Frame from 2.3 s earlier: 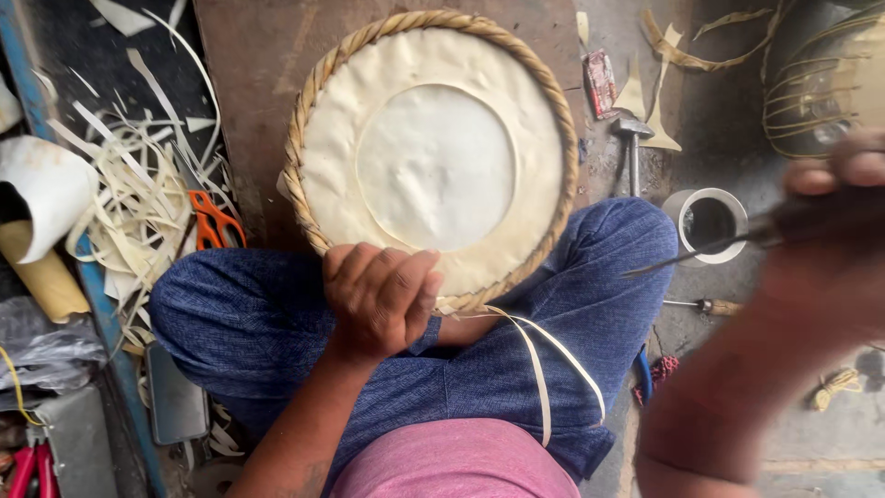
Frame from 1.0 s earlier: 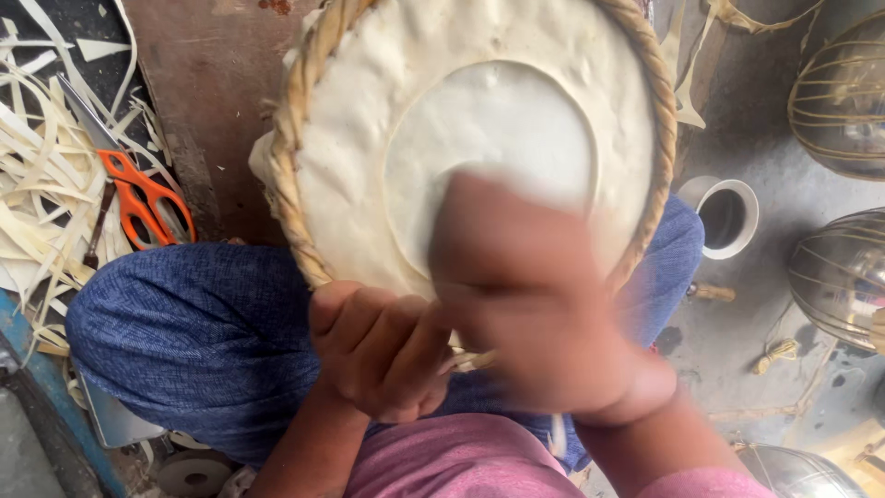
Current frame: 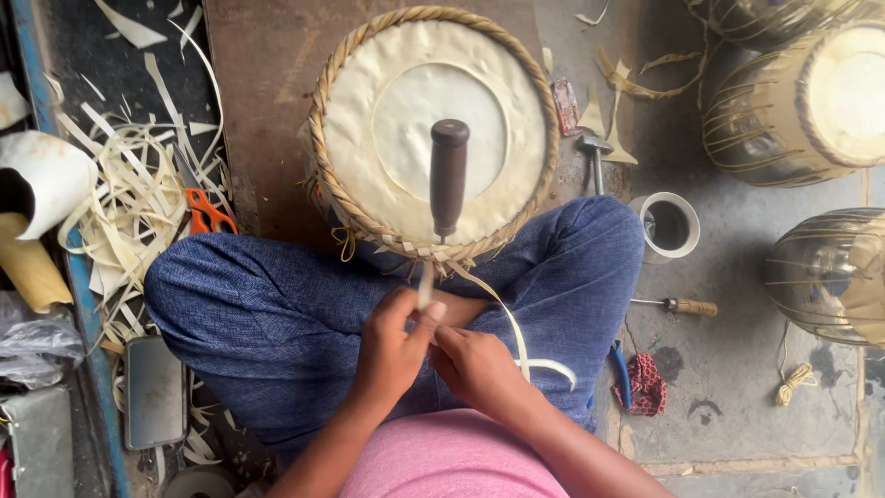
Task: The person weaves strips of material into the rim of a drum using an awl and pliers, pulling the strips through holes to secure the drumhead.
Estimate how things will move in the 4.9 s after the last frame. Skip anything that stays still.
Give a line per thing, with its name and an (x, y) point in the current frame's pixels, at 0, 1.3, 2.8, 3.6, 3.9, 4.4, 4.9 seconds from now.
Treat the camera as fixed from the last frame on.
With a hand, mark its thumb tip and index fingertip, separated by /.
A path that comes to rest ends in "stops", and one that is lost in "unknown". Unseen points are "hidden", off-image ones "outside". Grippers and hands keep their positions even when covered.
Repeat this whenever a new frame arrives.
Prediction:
awl with dark wooden handle: (447, 180) (447, 180) (443, 170) hidden hidden (620, 305) hidden
cream hide lacing strip: (426, 288) (414, 339) (422, 333) (435, 336) (468, 313) (475, 318) (485, 330)
left hand: (440, 306)/(430, 312) (419, 291)/(424, 281) (445, 289)/(460, 257) (456, 294)/(464, 282) (446, 256)/(464, 235) (429, 248)/(434, 237) (447, 275)/(446, 241)
right hand: (438, 347)/(436, 339) (483, 308)/(490, 297) (421, 162)/(433, 127) (501, 96)/(494, 54) (519, 310)/(508, 262) (616, 304)/(635, 287) (623, 243)/(629, 231)

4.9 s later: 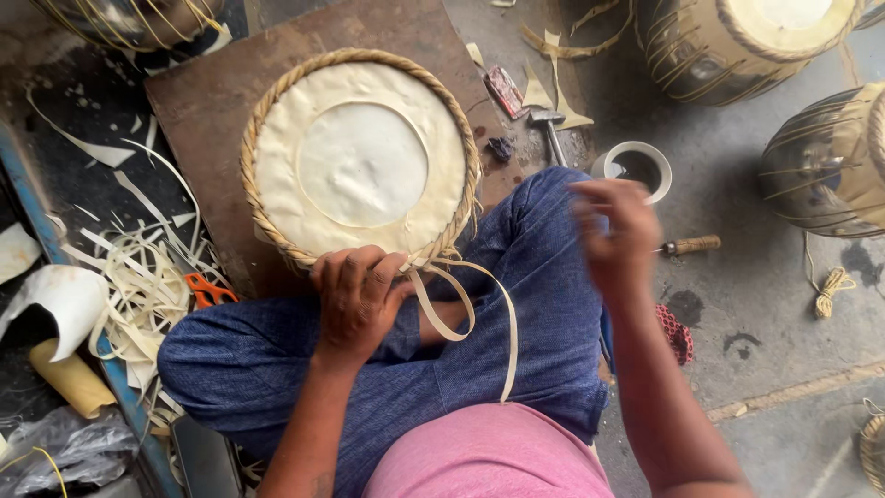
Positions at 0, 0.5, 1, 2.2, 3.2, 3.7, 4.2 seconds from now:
awl with dark wooden handle: hidden hidden hidden hidden (655, 255) (666, 188) (634, 166)
cream hide lacing strip: (449, 329) (447, 237) (490, 271) (456, 220) (480, 142) stops
left hand: (416, 286)/(402, 256) (428, 283)/(395, 258) (445, 296)/(400, 258) (407, 281)/(394, 268) (386, 301)/(372, 277) (398, 286)/(382, 279) (397, 269)/(384, 269)
right hand: (574, 209)/(576, 196) (443, 212)/(440, 213) (409, 253)/(402, 236) (468, 197)/(473, 196) (646, 246)/(668, 228) (652, 193)/(673, 168) (667, 88)/(639, 77)

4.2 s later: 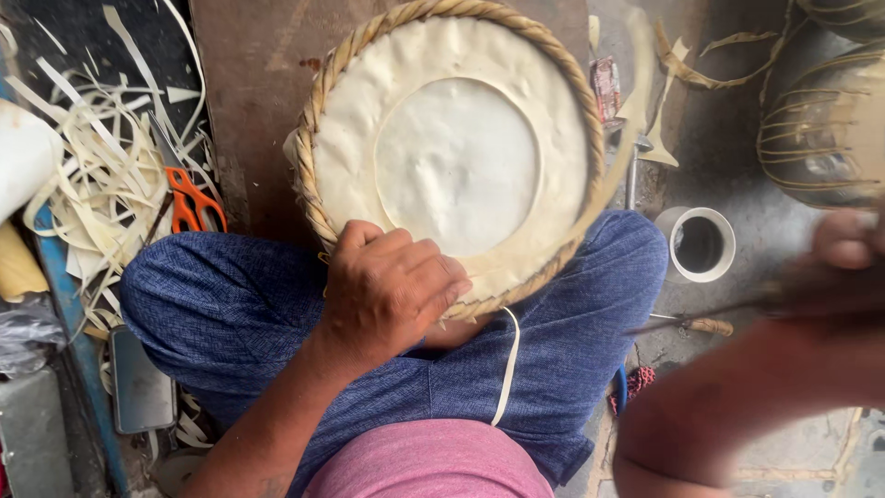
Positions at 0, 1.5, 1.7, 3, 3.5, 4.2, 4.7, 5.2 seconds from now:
awl with dark wooden handle: (809, 293) hidden (443, 219) (474, 246) (469, 208) stops
cream hide lacing strip: (512, 360) (512, 360) (512, 360) (512, 360) (512, 360) (441, 367) (472, 355) (444, 401)
left hand: (469, 287)/(453, 281) (421, 253)/(417, 232) (417, 249)/(423, 231) (395, 236)/(401, 219) (386, 275)/(384, 258) (416, 310)/(432, 323) (399, 317)/(436, 319) (461, 349)/(469, 312)
right hand: outside (431, 112)/(404, 134) (431, 117)/(399, 138) (516, 150)/(487, 148) (532, 208)/(536, 188) (467, 375)/(457, 379) (536, 360)/(532, 352) (467, 355)/(469, 342)

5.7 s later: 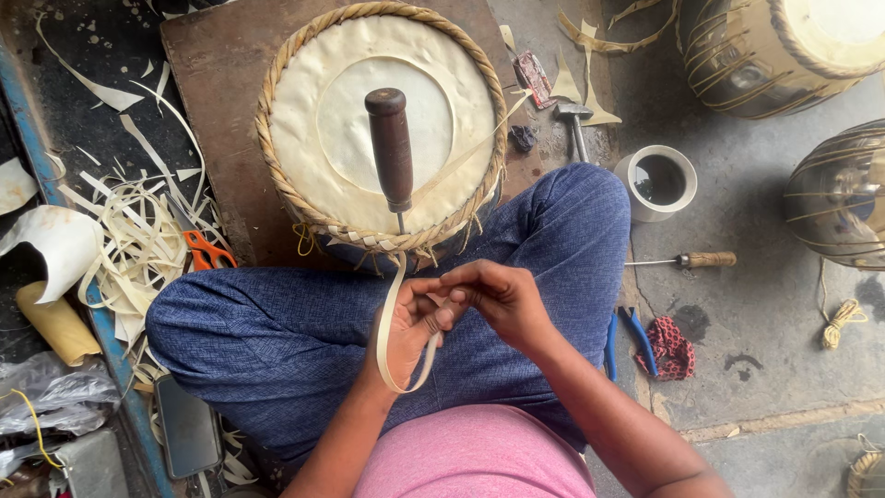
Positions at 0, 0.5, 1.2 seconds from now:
awl with dark wooden handle: (391, 152) (391, 152) (357, 137)
cream hide lacing strip: (390, 376) (394, 328) (397, 321)
left hand: (451, 310)/(448, 287) (391, 281)/(393, 272) (392, 279)/(393, 271)
right hand: (455, 295)/(448, 283) (422, 182)/(430, 139) (348, 138)/(344, 117)

